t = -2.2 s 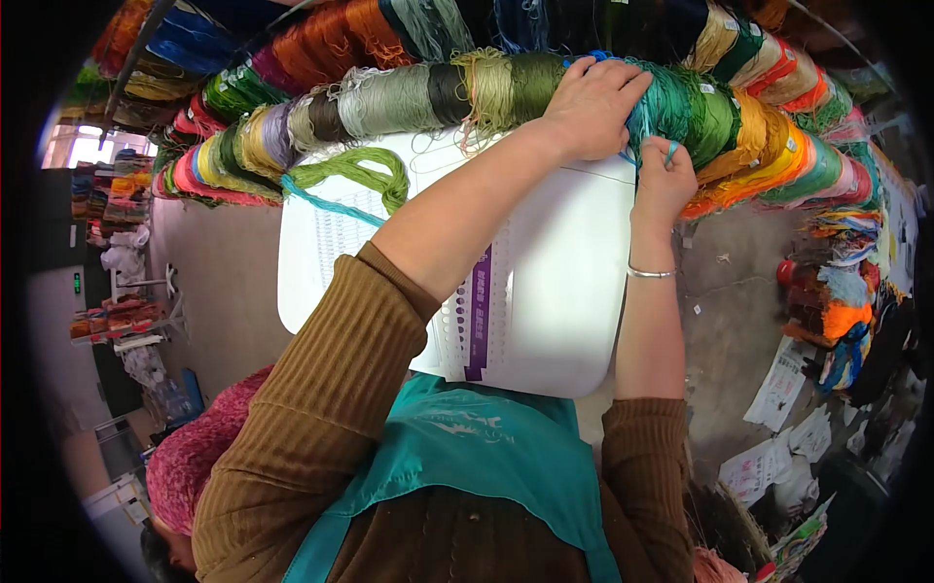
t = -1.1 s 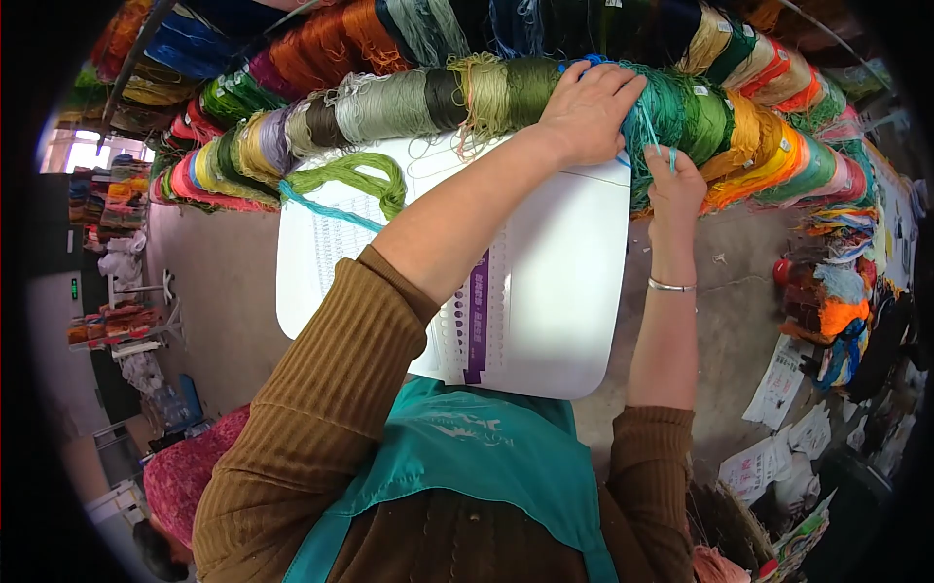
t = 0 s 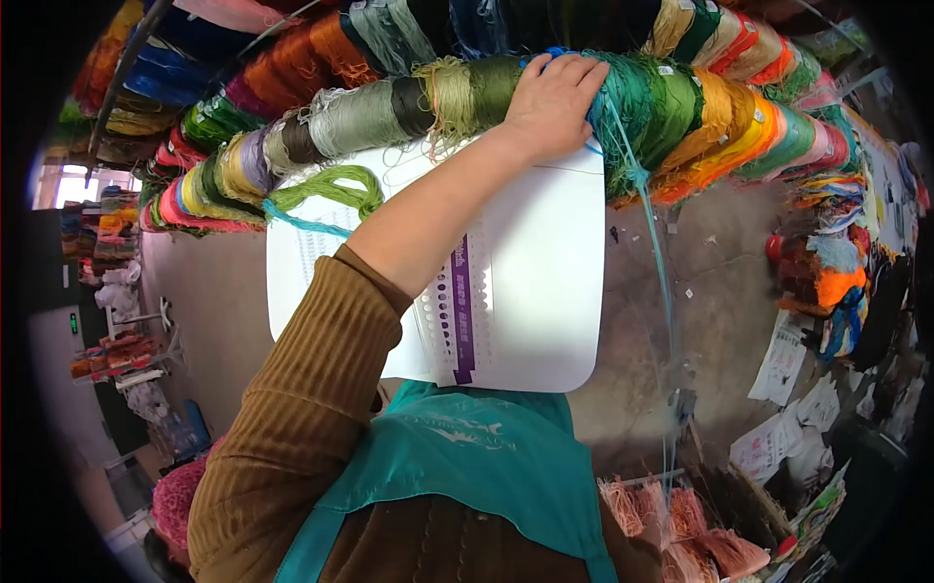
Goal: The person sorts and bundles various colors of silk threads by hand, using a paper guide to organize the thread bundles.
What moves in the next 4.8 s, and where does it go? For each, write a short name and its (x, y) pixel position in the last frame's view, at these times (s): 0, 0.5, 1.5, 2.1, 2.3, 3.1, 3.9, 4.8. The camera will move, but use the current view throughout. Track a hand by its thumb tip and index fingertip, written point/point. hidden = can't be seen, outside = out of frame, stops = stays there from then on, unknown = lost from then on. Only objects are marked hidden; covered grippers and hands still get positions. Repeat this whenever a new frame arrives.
teal silk thread bundle: (661, 277) (670, 281) (723, 305) (708, 305) (707, 306) (697, 305) (697, 300) (790, 335)
left hand: (582, 114)/(604, 64) (582, 115)/(606, 65) (727, 268)/(748, 274) (719, 289)/(729, 287) (710, 302)/(722, 303) (695, 289)/(712, 292) (691, 284)/(709, 289) (763, 360)/(756, 352)
right hand: (657, 510)/(660, 509) (697, 384)/(695, 392) (703, 342)/(689, 322) (715, 340)/(722, 318) (708, 318)/(709, 305) (712, 316)/(707, 309) (701, 311)/(699, 308) (811, 351)/(798, 339)

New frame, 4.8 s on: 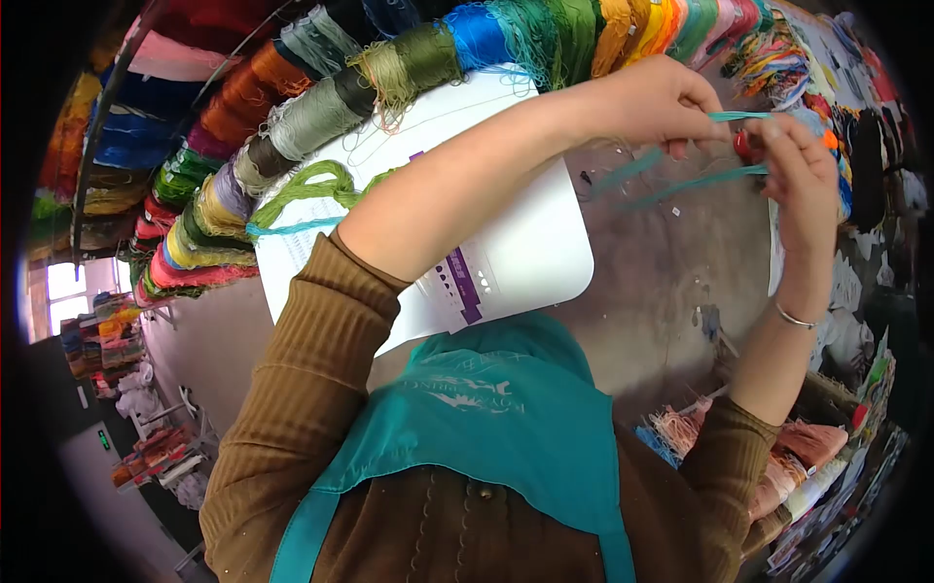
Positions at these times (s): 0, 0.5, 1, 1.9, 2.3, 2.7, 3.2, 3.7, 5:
teal silk thread bundle: (738, 117) (752, 162) (758, 166) (796, 205) (626, 218) (495, 87) (483, 22) (486, 26) (490, 29)
left hand: (722, 140)/(718, 146) (708, 150)/(692, 160) (628, 130)/(612, 130) (757, 243)/(755, 231) (629, 182)/(648, 200) (439, 54)/(458, 39) (505, 36)/(504, 9) (503, 46)/(508, 16) (508, 51)/(514, 12)
right hand: (768, 126)/(752, 124) (827, 212)/(817, 204) (877, 242)/(872, 234) (832, 209)/(822, 212) (700, 195)/(700, 190) (536, 66)/(542, 63) (523, 51)/(529, 50) (529, 50)/(534, 47) (797, 332)/(797, 344)

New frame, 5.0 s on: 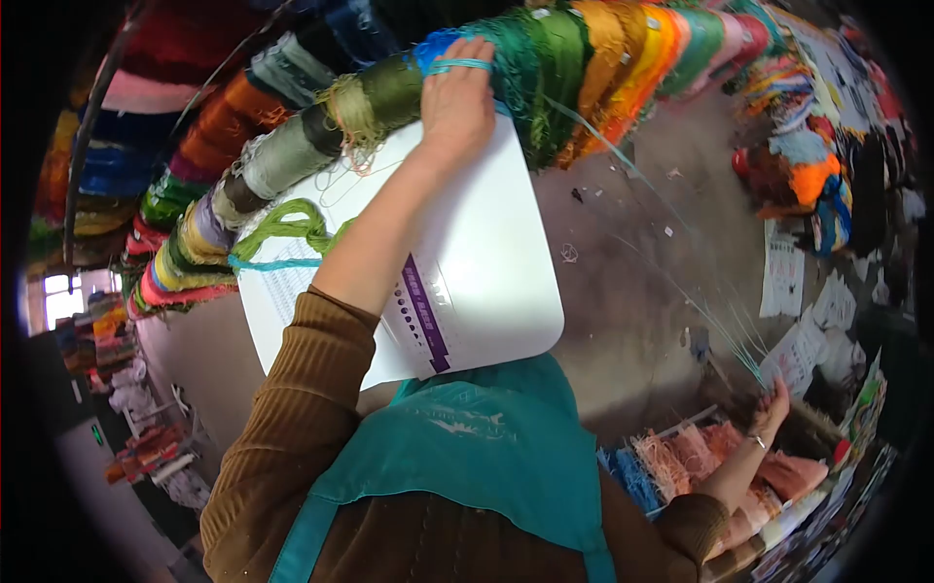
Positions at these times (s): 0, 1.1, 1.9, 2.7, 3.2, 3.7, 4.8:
teal silk thread bundle: (461, 64) (691, 431) (783, 389) (760, 347) (746, 323) (721, 370) (611, 251)
left hand: (482, 88)/(489, 45) (781, 456)/(777, 437) (843, 463)/(831, 453) unknown
right hand: (780, 376)/(778, 389) (815, 470)/(813, 461) (715, 348)/(703, 347) unknown

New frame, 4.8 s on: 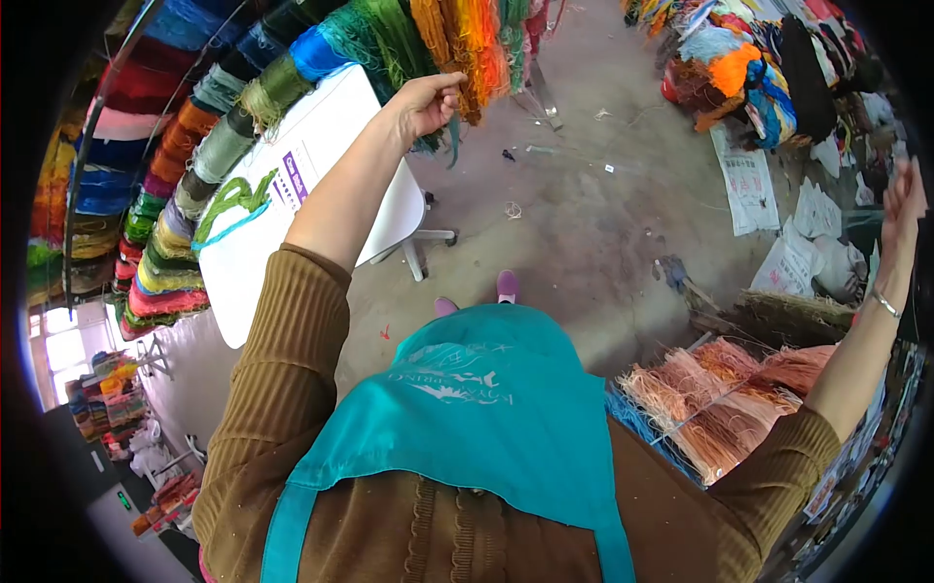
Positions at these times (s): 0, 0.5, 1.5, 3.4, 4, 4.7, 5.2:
teal silk thread bundle: (450, 128) (626, 54) (606, 67) hidden (325, 162) (275, 169) (286, 162)
purple and white perforated thread card: (299, 215) (299, 215) (299, 215) (299, 215) (299, 215) (298, 220) (320, 224)
left hand: (463, 75)/(470, 80) (657, 82)/(661, 73) (646, 106)/(631, 91) unknown

